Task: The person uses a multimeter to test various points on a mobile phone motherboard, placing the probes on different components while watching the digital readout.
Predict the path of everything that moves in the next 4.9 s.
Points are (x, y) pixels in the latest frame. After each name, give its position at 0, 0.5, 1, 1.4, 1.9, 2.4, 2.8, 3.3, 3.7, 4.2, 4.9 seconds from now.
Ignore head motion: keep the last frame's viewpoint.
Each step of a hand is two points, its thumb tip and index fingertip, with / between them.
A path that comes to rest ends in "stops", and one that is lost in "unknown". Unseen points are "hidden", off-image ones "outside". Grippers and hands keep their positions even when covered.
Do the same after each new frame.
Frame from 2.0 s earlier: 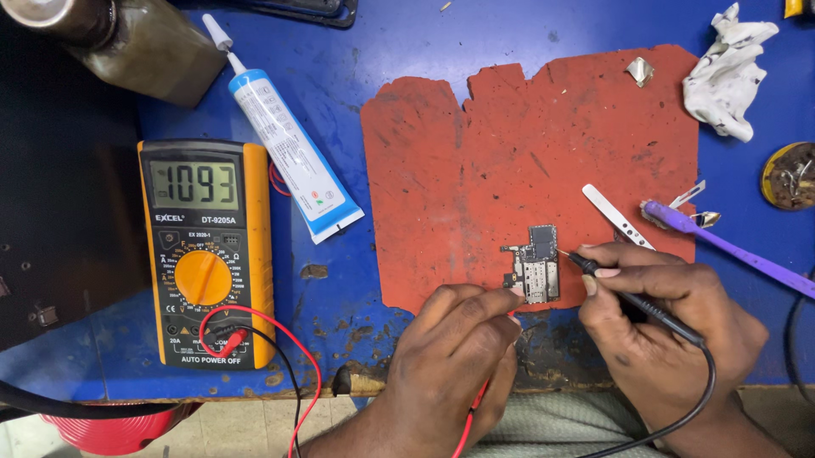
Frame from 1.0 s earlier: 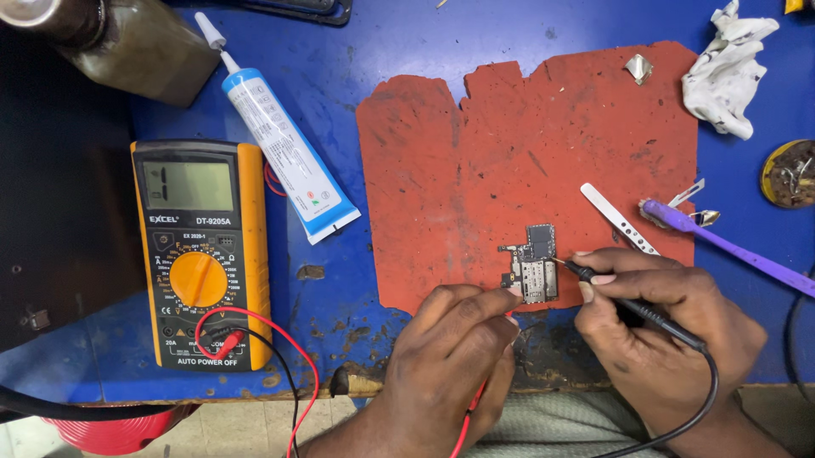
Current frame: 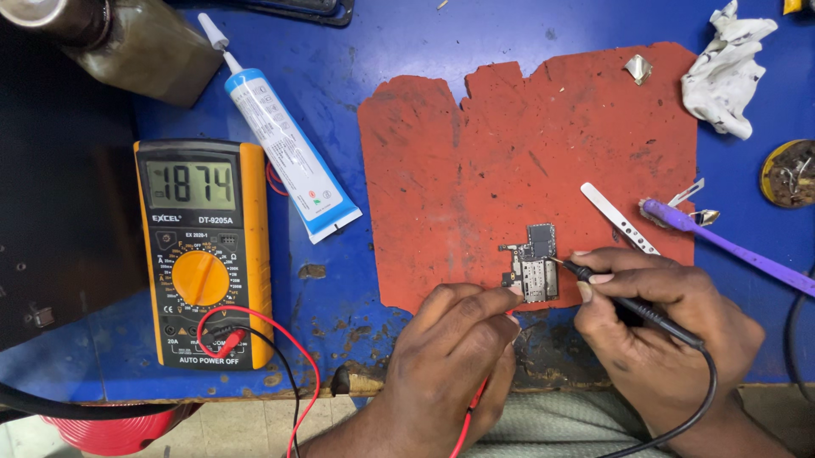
black multimeter probe: (629, 304) (629, 306) (629, 304) (629, 306) (623, 304) (627, 303) (626, 303) (628, 303) (610, 305) (602, 304) (600, 301)
right hand: (583, 278)/(617, 274) (581, 281)/(615, 276) (583, 283)/(616, 276) (583, 282)/(617, 279) (583, 281)/(610, 277) (584, 279)/(615, 275) (581, 281)/(614, 274) (582, 278)/(616, 275) (573, 284)/(588, 269) (564, 288)/(578, 270) (565, 287)/(577, 267)

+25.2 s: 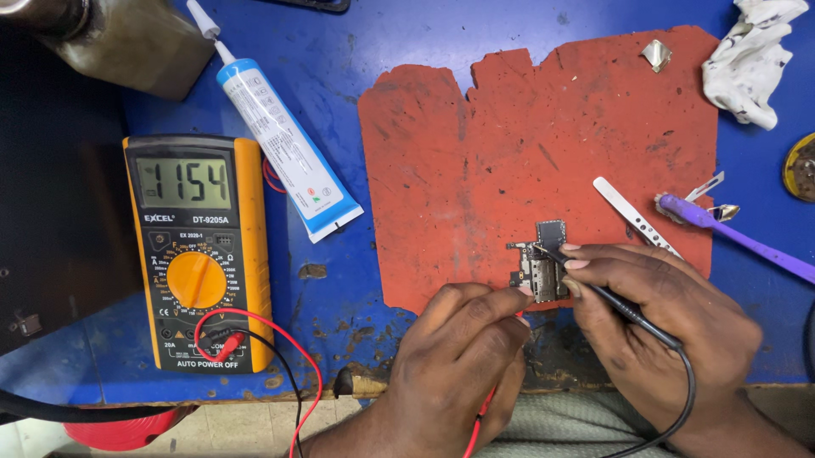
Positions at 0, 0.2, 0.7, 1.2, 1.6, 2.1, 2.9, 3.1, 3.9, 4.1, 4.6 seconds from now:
right hand: (574, 283)/(586, 261) (573, 282)/(585, 261) (572, 283)/(581, 264) (575, 285)/(585, 263) (574, 283)/(586, 261) (573, 284)/(583, 261) (570, 284)/(580, 262) (570, 285)/(580, 264) (571, 286)/(569, 259) (574, 281)/(571, 252) (574, 283)/(586, 261)

